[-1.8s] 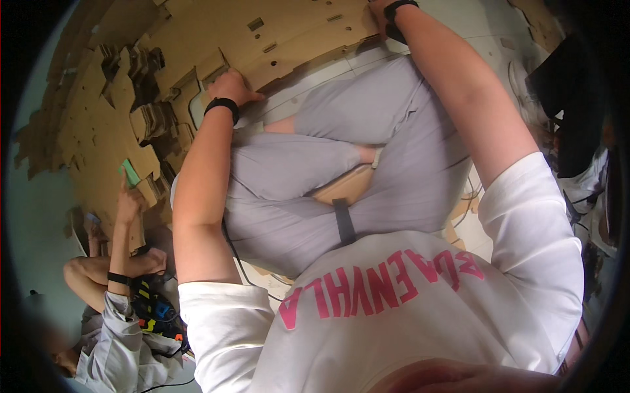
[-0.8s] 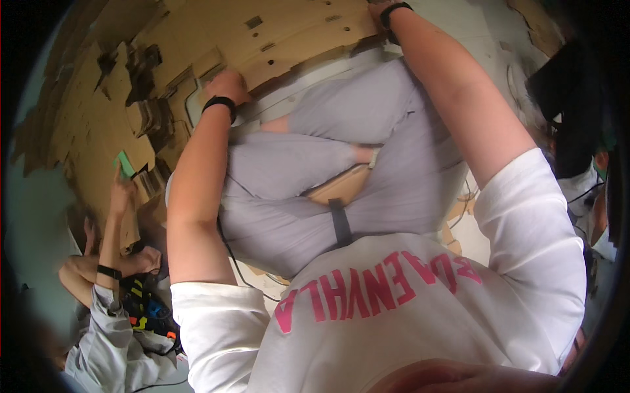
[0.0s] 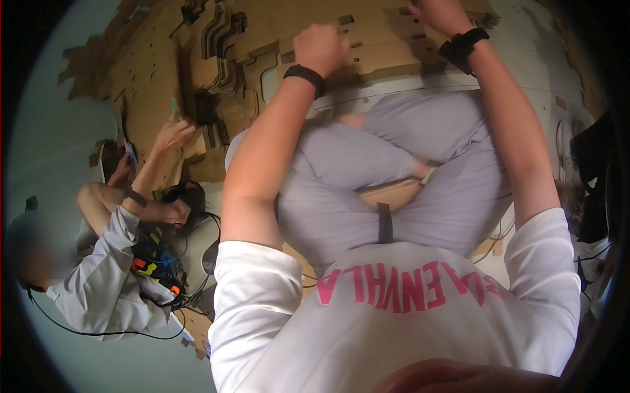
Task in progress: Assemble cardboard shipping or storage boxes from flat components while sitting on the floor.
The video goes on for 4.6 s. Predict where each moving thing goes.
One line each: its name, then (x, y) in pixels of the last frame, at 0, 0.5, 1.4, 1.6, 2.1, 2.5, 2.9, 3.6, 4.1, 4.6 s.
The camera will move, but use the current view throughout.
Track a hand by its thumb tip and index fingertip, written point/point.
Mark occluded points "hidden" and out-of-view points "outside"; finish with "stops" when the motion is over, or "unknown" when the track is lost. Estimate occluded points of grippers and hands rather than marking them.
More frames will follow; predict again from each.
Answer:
bundle of small cardboard inserts: hidden hidden hidden hidden hidden hidden (259, 85) (259, 85) (268, 86) (152, 46)
left hand: (343, 42)/(333, 37) (251, 37)/(241, 38) (293, 38)/(286, 33) (228, 45)/(212, 38) (238, 64)/(211, 52) (228, 65)/(212, 59) (227, 68)/(217, 62) (214, 79)/(210, 72) (248, 94)/(239, 82) (116, 39)/(105, 45)
right hand: (420, 10)/(421, 5) outside (444, 8)/(442, 3) (445, 12)/(445, 7) (450, 18)/(448, 13) (230, 42)/(226, 45) (212, 51)/(220, 54) (425, 19)/(421, 15) (430, 31)/(426, 26) (408, 36)/(411, 35)

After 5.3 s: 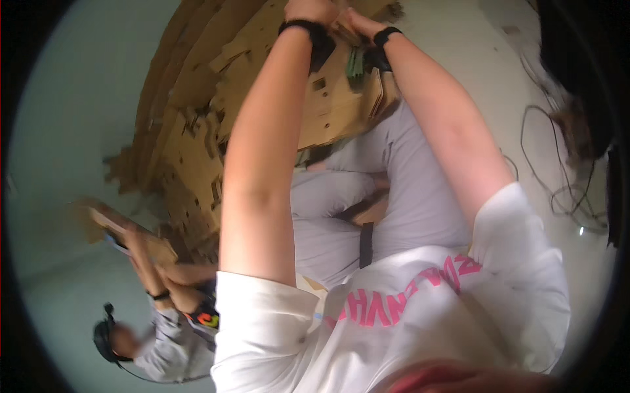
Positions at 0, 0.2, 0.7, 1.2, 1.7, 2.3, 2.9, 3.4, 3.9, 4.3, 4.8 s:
bundle of small cardboard inserts: (349, 47) (324, 15) outside outside (367, 35) (343, 21) outside outside outside outside outside
large die-cut cardboard sheet: (295, 84) (295, 84) (295, 84) (295, 84) (295, 84) (273, 67) (279, 54) (281, 65) (282, 59) (280, 63) (275, 67)
left hand: outside (319, 5)/(304, 17) (299, 11)/outside (341, 21)/outside (225, 83)/(226, 84) (244, 116)/(252, 116) (276, 116)/(279, 111) (272, 112)/(274, 111) (275, 119)/(279, 115) stops
right hand: (341, 6)/(336, 19) outside/(323, 18) outside outside (369, 11)/(361, 22) (386, 21)/(381, 25) outside outside outside outside outside

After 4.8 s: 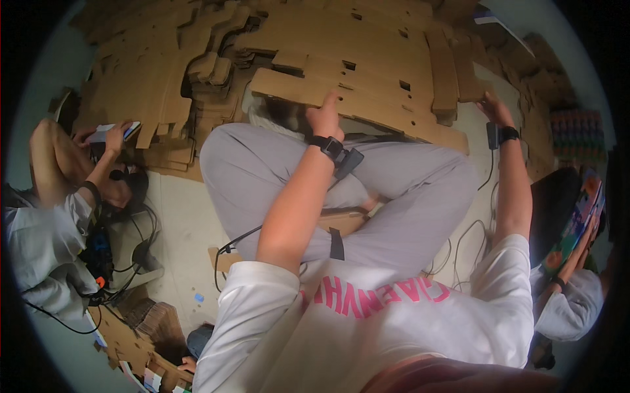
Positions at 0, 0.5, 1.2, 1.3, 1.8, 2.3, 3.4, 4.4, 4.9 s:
bundle of small cardboard inserts: (457, 71) (457, 72) (469, 58) (467, 55) (452, 58) hidden hidden hidden hidden
large die-cut cardboard sheet: (364, 57) (357, 62) (366, 59) (363, 57) (366, 59) (370, 63) (391, 74) (389, 58) (447, 68)
left hand: (336, 92)/(328, 93) (335, 94)/(328, 95) (323, 105)/(317, 105) (323, 104)/(318, 104) (323, 101)/(319, 101) (309, 95)/(307, 97) (298, 81)/(275, 65) (279, 107)/(289, 72) (289, 114)/(310, 83)
right hand: (485, 92)/(480, 91) (489, 93)/(485, 92) (501, 91)/(498, 86) (502, 88)/(498, 83) (474, 76)/(475, 74) (448, 101)/(448, 103) (428, 131)/(441, 118) (420, 147)/(425, 104) (417, 117)/(414, 105)

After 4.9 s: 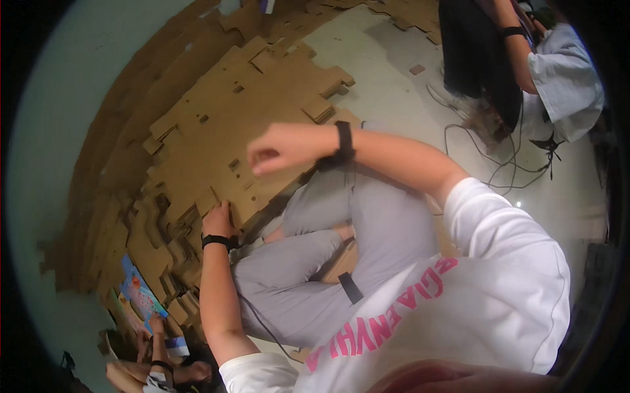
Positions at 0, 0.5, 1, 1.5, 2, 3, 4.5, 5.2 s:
large die-cut cardboard sheet: (241, 123) (229, 147) (221, 149) (247, 122) (319, 68) (377, 43) (393, 26) (393, 26)
large die-cut cardboard sheet: hidden hidden (225, 217) (225, 217) (225, 217) (254, 100) (260, 108) (271, 75)
left hand: (237, 233)/(227, 203) (242, 222)/(235, 199) (208, 191)/(210, 188) (267, 186)/(275, 166) (244, 190)/(244, 183) (267, 211)/(252, 196) (214, 203)/(219, 198) (273, 183)/(285, 179)
right hand: (262, 174)/(259, 166) (315, 165)/(305, 149) (283, 200)/(285, 192) (284, 114)/(282, 102) (369, 65)/(369, 63) (416, 29)/(416, 23) (377, 81)/(377, 96) (335, 58)/(331, 59)

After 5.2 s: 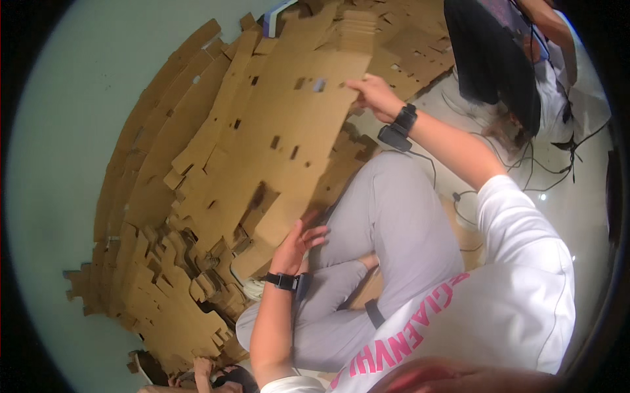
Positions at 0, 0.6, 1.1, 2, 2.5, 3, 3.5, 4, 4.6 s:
large die-cut cardboard sheet: (281, 123) (323, 93) (362, 55) (396, 100) stops
cardboard box blank with colorful print: (236, 211) (236, 211) (236, 211) (236, 211) (270, 203) (269, 211) (281, 201) (278, 192) (285, 200)
left hand: (298, 220)/(310, 211) (301, 224)/(305, 219) (301, 226)/(305, 220) (256, 249)/(247, 248) (268, 256)/(258, 237) (225, 230)/(210, 227) (242, 218)/(240, 217) (240, 219)/(237, 218) (231, 232)/(235, 234)
right hand: (348, 82)/(343, 82) (380, 109)/(377, 108) (395, 77)/(390, 79) (371, 107)/(371, 106) (305, 177)/(301, 166) (316, 150)/(306, 125) (309, 148)/(306, 123) (292, 127)/(297, 131) (310, 125)/(317, 126)

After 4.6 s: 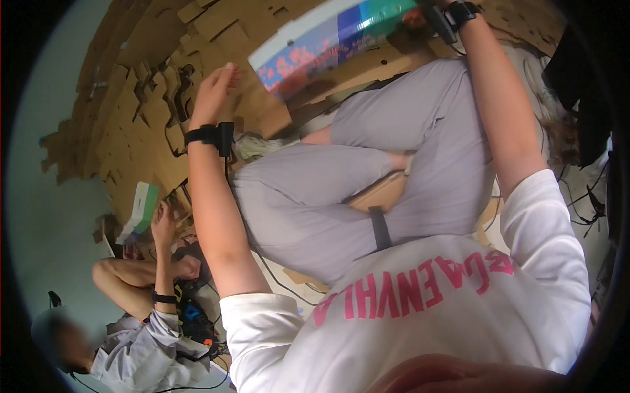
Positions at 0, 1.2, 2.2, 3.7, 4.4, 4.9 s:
cardboard box blank with colorful print: (320, 49) (306, 43) (308, 46) (312, 41) (326, 37) (322, 39)
left hand: (233, 66)/(237, 71) (192, 27)/(195, 28) (237, 33)/(214, 27) (246, 60)/(249, 68) (220, 94)/(211, 100) (216, 97)/(210, 99)
right hand: outside (393, 30)/(403, 21) (384, 22)/(394, 6) outside outside outside

